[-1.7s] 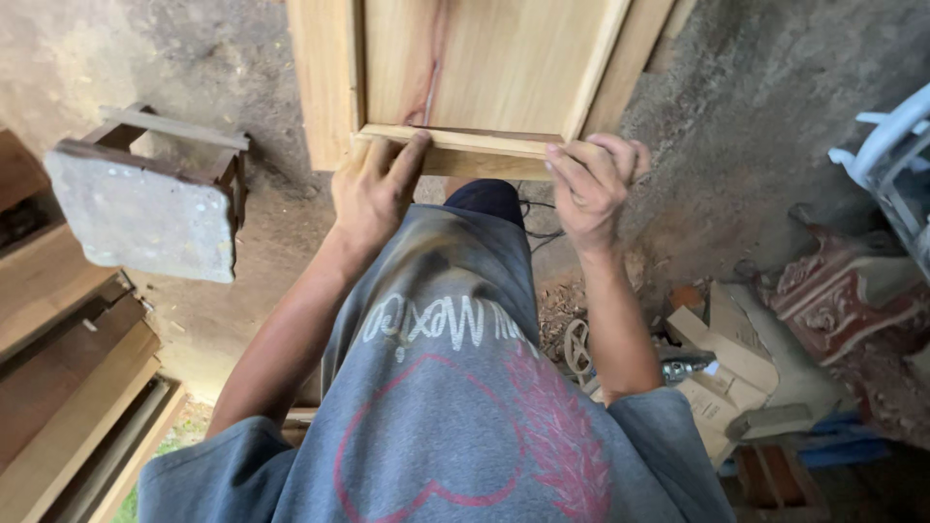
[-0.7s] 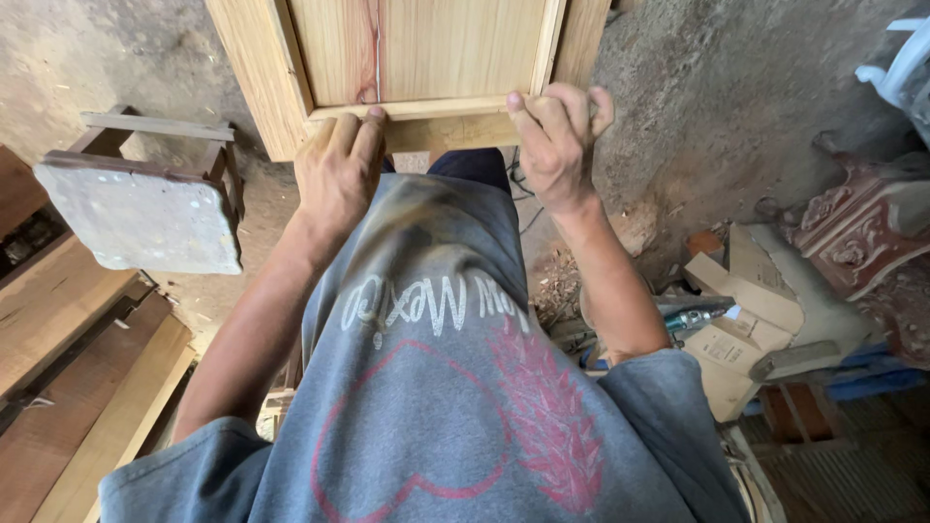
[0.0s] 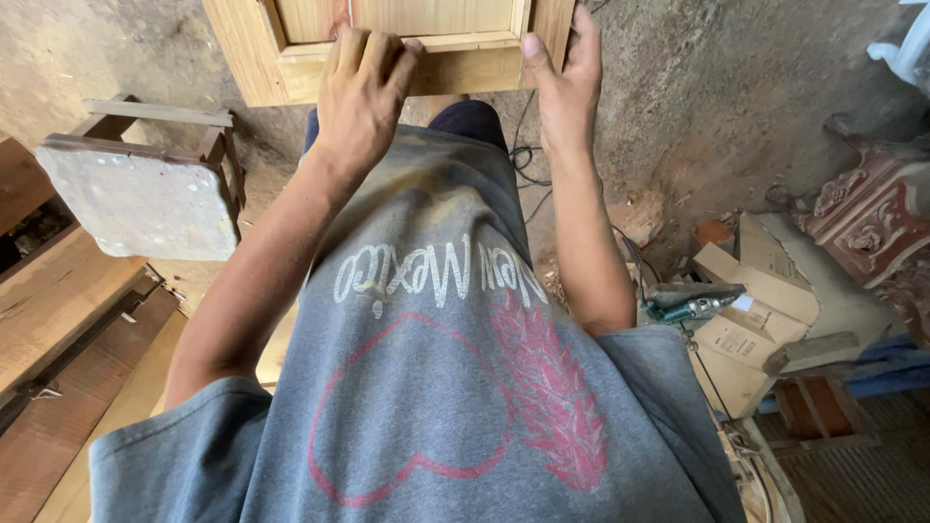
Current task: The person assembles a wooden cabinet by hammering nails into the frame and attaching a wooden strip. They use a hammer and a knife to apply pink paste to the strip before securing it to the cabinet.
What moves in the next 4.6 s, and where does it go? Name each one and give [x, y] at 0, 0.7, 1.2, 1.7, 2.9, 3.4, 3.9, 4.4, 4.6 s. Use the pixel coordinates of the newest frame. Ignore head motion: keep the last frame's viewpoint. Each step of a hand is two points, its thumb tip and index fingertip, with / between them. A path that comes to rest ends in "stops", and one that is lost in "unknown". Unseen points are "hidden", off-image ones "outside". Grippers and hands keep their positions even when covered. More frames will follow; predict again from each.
short wooden strip: [403, 45] [403, 39] [402, 41] [428, 56] stops
left hand: [396, 77]/[412, 37] [393, 77]/[417, 31] [395, 76]/[420, 34] [260, 72]/[214, 56] [416, 50]/[432, 17] [434, 282]/[453, 264] [456, 378]/[469, 374] [428, 406]/[440, 395] [396, 406]/[409, 392]
right hand: [525, 41]/outside [514, 36]/outside [507, 30]/[559, 4] [503, 46]/[573, 10] [446, 330]/[452, 349] [324, 391]/[315, 386] [313, 461]/[309, 458] [329, 472]/[329, 472] [331, 463]/[332, 462]

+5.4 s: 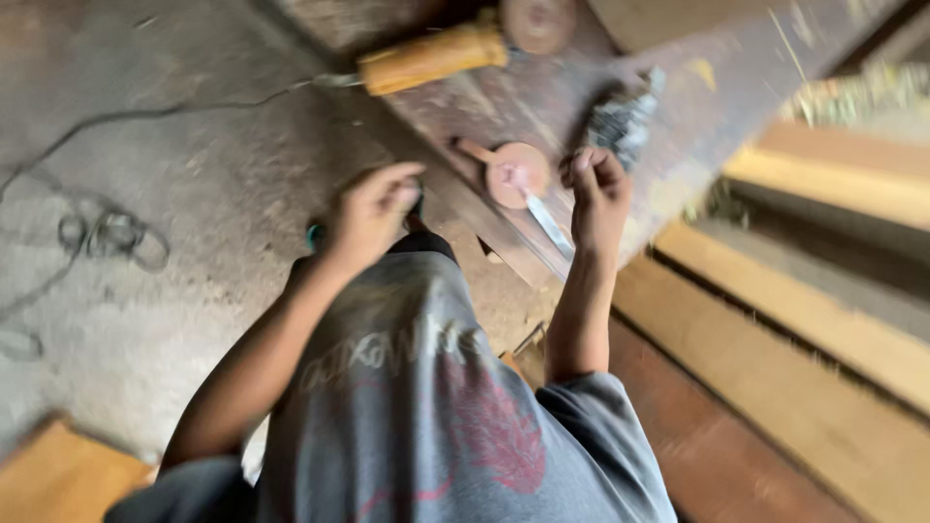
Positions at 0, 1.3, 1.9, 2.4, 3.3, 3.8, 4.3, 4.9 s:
small nails: [584, 157] outside outside outside hidden hidden hidden hidden
left hand: [410, 194]/[413, 170] outside outside outside unknown
right hand: [579, 162]/[573, 168] outside outside outside outside outside outside outside

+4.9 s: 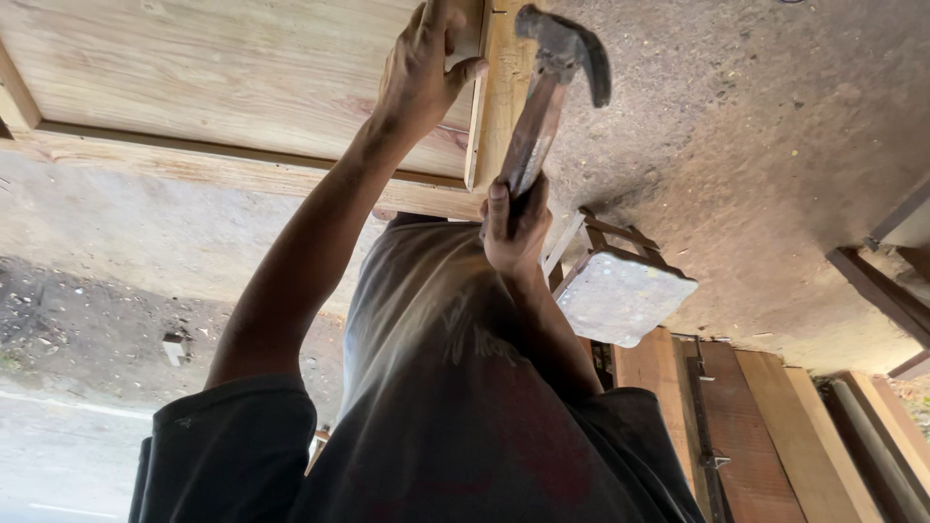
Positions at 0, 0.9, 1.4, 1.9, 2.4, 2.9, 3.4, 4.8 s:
claw hammer: [538, 113] [500, 122] [487, 111] [516, 129] [563, 143] [459, 103] [403, 116] [380, 133]
short wooden strip: [480, 87] [481, 85] [477, 87] [478, 88] [471, 93] [412, 79] [388, 77] [379, 88]
left hand: [491, 64]/outside [483, 87]/outside [486, 86]/[484, 3] [477, 82]/outside [477, 87]/outside [416, 80]/outside [400, 78]/outside [397, 72]/outside
right hand: [499, 184]/[510, 166] [464, 178]/[485, 168] [466, 171]/[482, 167] [471, 170]/[488, 167] [515, 177]/[531, 176] [438, 156]/[455, 160] [398, 183]/[421, 175] [396, 179]/[417, 177]

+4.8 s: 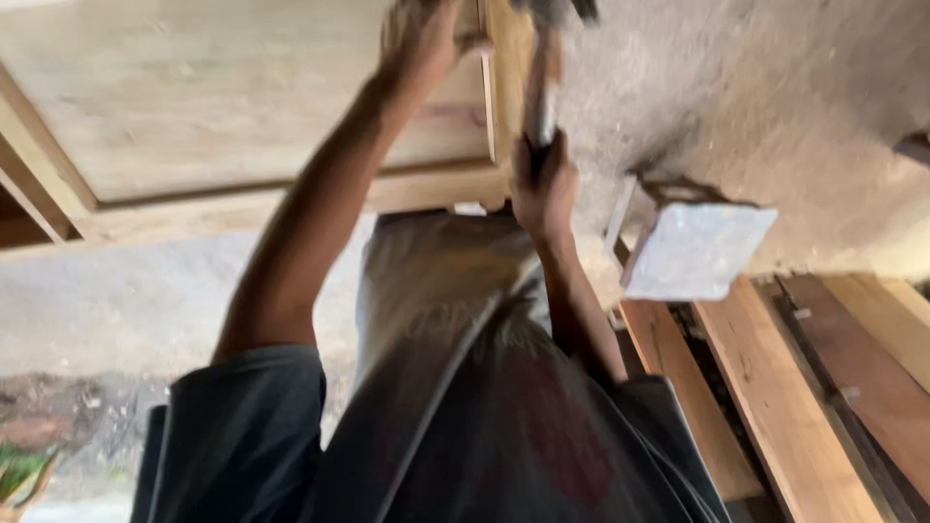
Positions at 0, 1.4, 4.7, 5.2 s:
claw hammer: [545, 80] [589, 234] [547, 220] [531, 207]
short wooden strip: [487, 61] [501, 120] hidden hidden
left hand: [493, 44]/outside [504, 111]/[499, 104] unknown
right hand: [526, 143]/[542, 137] [550, 274]/[551, 270] [498, 241]/[512, 235] [493, 237]/[511, 234]

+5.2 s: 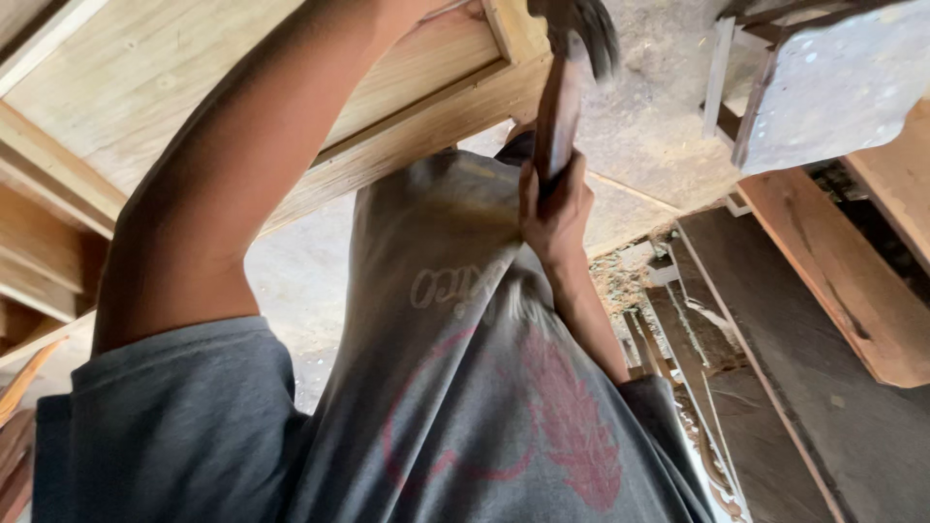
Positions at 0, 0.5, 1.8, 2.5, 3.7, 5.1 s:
claw hammer: [562, 105] outside outside outside [216, 92] hidden
long thin wooden strip: [331, 153] [331, 153] [331, 153] [316, 163] [269, 327] outside
right hand: [525, 157]/[547, 148] [599, 76]/[617, 60] [514, 21]/[547, 10] [522, 17]/[550, 2] [290, 117]/[242, 76] outside

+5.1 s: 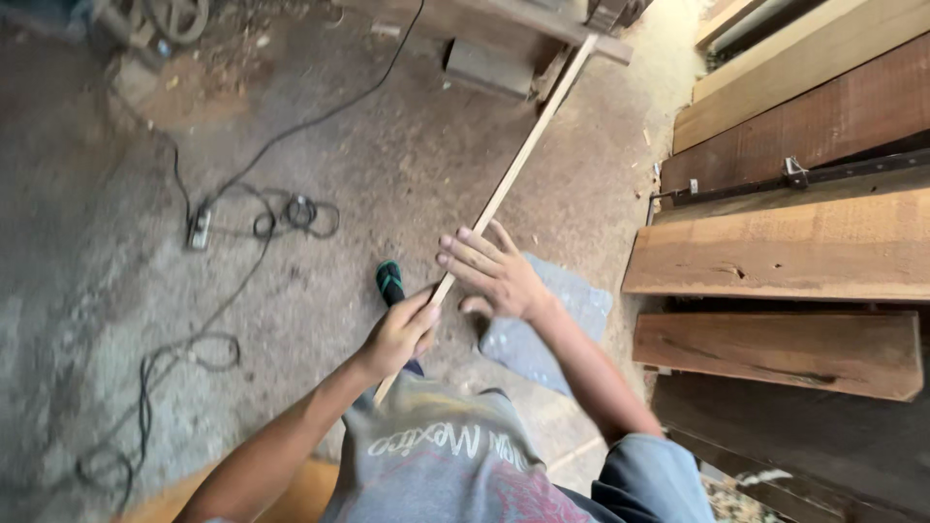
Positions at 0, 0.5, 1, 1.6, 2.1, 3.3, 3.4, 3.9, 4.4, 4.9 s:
long thin wooden strip: [487, 218] [379, 64] outside outside outside outside outside outside outside outside
left hand: [432, 302]/[448, 285] [328, 105]/[345, 100] outside outside outside outside outside outside outside outside
right hand: [462, 306]/[452, 248] outside outside outside outside outside outside outside outside outside

